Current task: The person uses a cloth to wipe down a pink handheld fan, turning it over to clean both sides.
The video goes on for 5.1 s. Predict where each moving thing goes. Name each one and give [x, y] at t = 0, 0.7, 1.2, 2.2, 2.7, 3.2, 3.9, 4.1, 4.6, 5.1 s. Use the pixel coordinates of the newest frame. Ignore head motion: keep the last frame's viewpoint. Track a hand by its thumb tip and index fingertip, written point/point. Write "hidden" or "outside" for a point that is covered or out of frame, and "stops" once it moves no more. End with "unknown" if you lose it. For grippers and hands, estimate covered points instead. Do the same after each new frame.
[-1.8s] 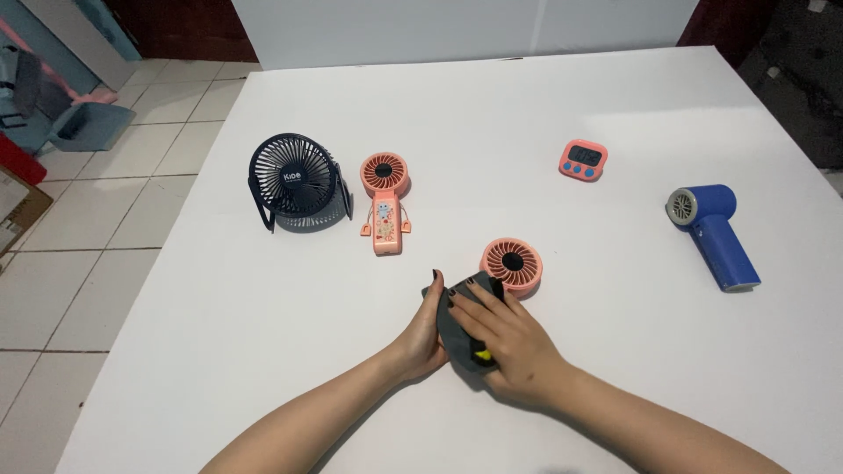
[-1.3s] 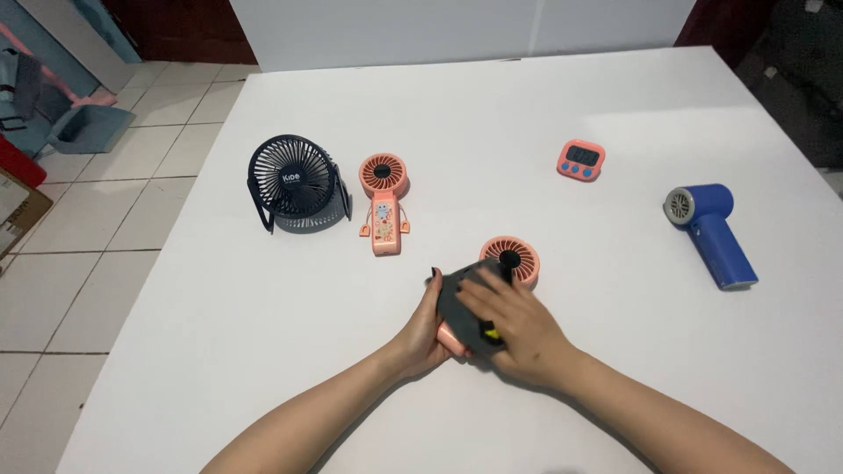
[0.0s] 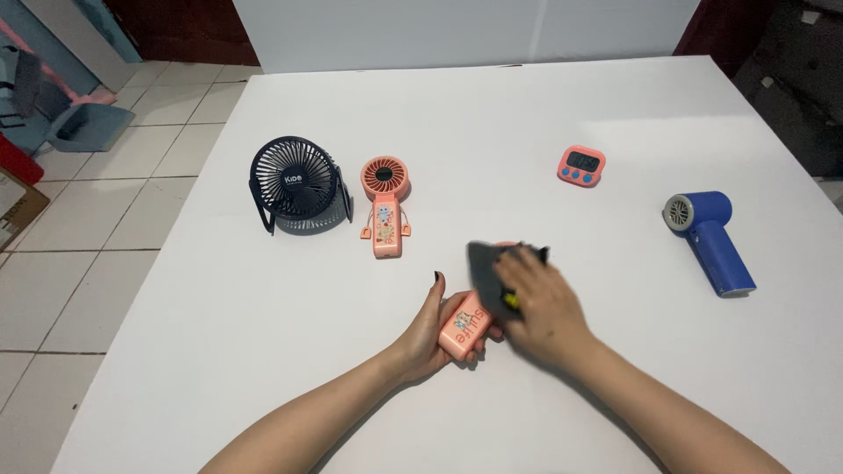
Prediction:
dark gray cloth with yellow patch: [497, 279] [467, 324] [476, 305] [474, 313] [476, 300] [480, 292] [514, 260] [478, 298] [481, 289] [489, 278]
right hand: [510, 313]/[498, 265] [493, 354]/[455, 306] [490, 332]/[467, 287] [486, 342]/[462, 293] [490, 332]/[468, 284] [491, 327]/[474, 278] [521, 299]/[512, 255] [493, 329]/[475, 279] [493, 327]/[477, 275] [504, 314]/[490, 267]

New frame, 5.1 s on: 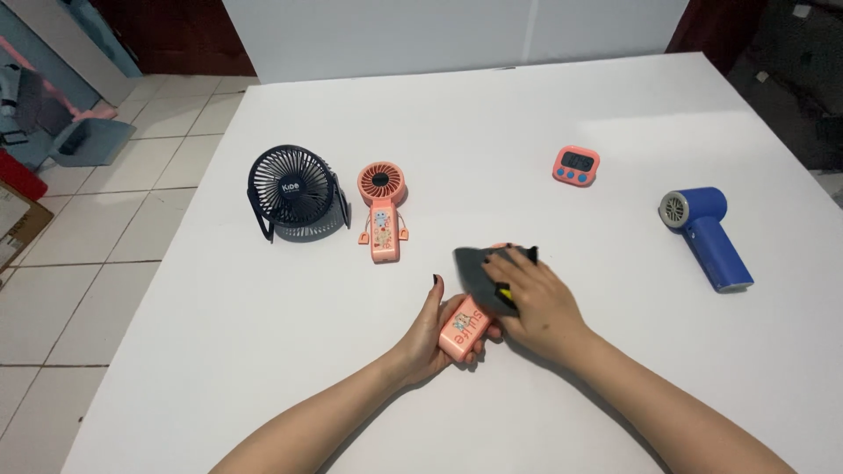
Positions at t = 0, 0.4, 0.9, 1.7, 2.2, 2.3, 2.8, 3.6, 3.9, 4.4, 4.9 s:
dark gray cloth with yellow patch: [487, 278] [489, 276] [478, 308] [470, 323] [471, 328] [472, 319] [472, 326] [476, 337] [480, 312] [472, 340] [474, 331]
right hand: [503, 312]/[488, 267] [509, 310]/[490, 267] [502, 339]/[470, 294] [482, 348]/[461, 298] [480, 353]/[460, 305] [482, 346]/[464, 299] [481, 351]/[463, 301] [497, 349]/[467, 307] [500, 337]/[477, 290] [483, 354]/[459, 314] [500, 353]/[464, 312]

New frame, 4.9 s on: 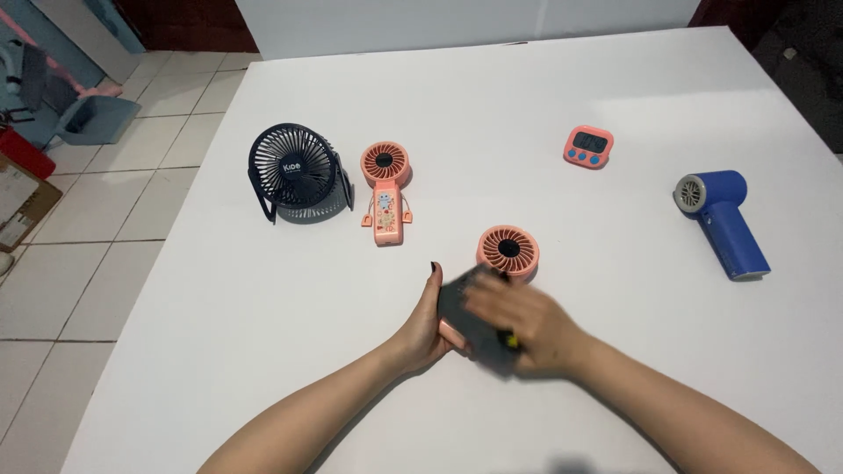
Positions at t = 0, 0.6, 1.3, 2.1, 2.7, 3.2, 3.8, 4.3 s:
dark gray cloth with yellow patch: [477, 320] [496, 271] [467, 347] [482, 315] [462, 361] [461, 368] [466, 358] [470, 346]
right hand: [503, 342]/[467, 301] [514, 308]/[491, 262] [496, 369]/[459, 325] [497, 343]/[472, 300] [479, 383]/[450, 349] [475, 393]/[449, 354] [485, 383]/[454, 346] [481, 370]/[454, 336]

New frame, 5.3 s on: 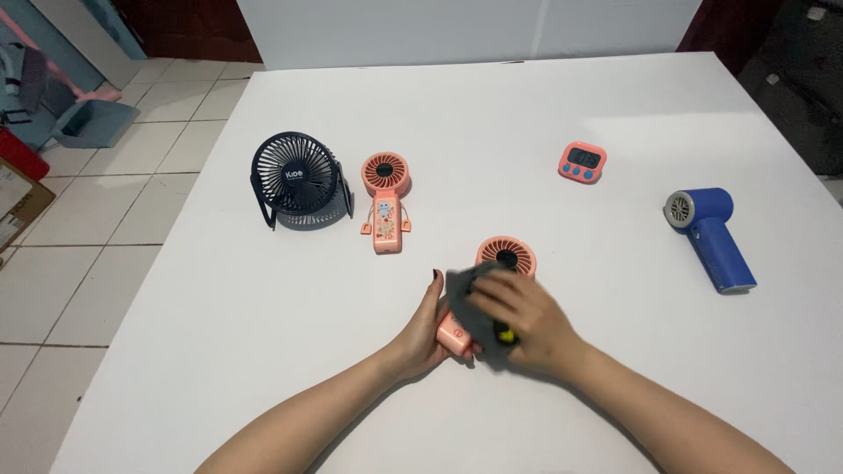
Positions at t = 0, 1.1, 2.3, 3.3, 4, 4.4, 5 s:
dark gray cloth with yellow patch: [482, 313] [468, 342] [471, 339] [477, 321] [465, 357] [473, 331] [459, 366]
right hand: [493, 346]/[467, 306] [479, 366]/[456, 322] [482, 363]/[460, 328] [487, 354]/[464, 314] [475, 379]/[451, 340] [488, 353]/[463, 314] [473, 385]/[447, 354]

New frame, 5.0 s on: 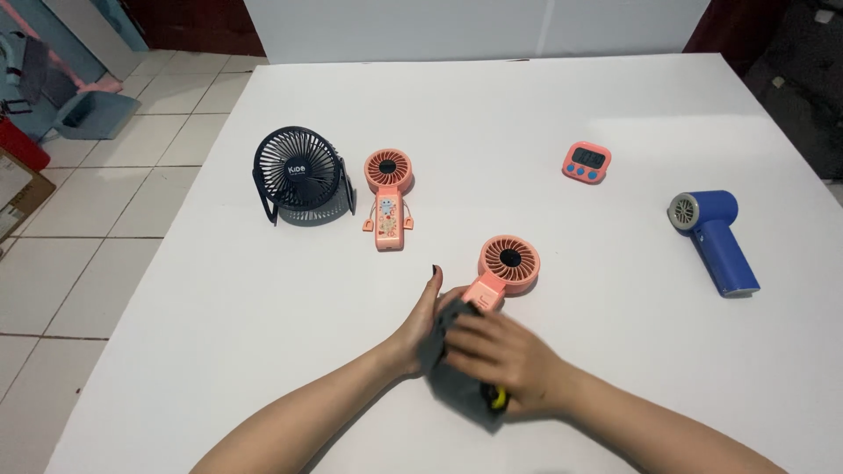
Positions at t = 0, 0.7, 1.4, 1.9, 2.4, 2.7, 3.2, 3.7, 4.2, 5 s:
dark gray cloth with yellow patch: [461, 366] [466, 354] [483, 310] [479, 323] [483, 305] [468, 350] [464, 356] [465, 357] [469, 343] [460, 362]
right hand: [475, 386]/[450, 354] [486, 379]/[455, 345] [482, 349]/[467, 304] [480, 353]/[462, 314] [481, 342]/[466, 298] [482, 374]/[452, 337] [480, 379]/[449, 348] [482, 380]/[451, 346] [484, 367]/[455, 331] [481, 381]/[449, 347]

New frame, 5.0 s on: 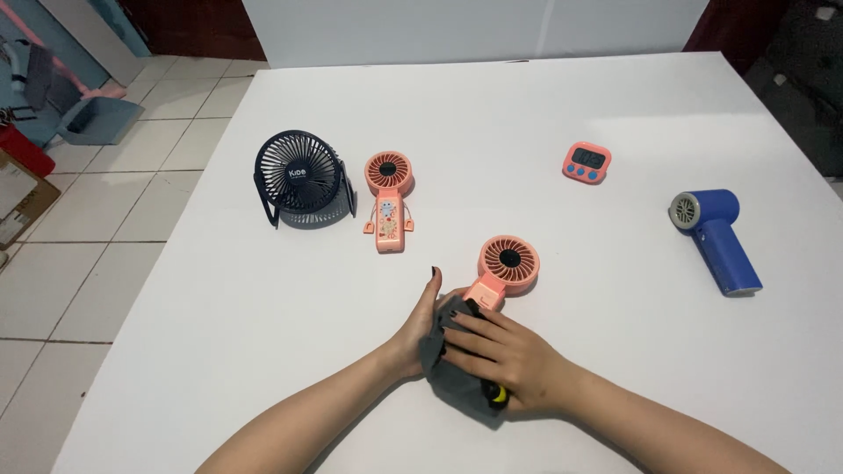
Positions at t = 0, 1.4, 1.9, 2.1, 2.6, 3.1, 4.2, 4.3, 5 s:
dark gray cloth with yellow patch: [461, 363] [460, 362] [461, 361] [483, 307] [485, 305] [500, 279] [485, 303] [500, 279] [519, 253]
right hand: [483, 382]/[450, 348] [479, 380]/[445, 350] [480, 380]/[448, 348] [494, 337]/[469, 296] [486, 342]/[469, 295] [510, 310]/[491, 267] [495, 329]/[472, 289] [510, 309]/[492, 268] [529, 288]/[513, 245]

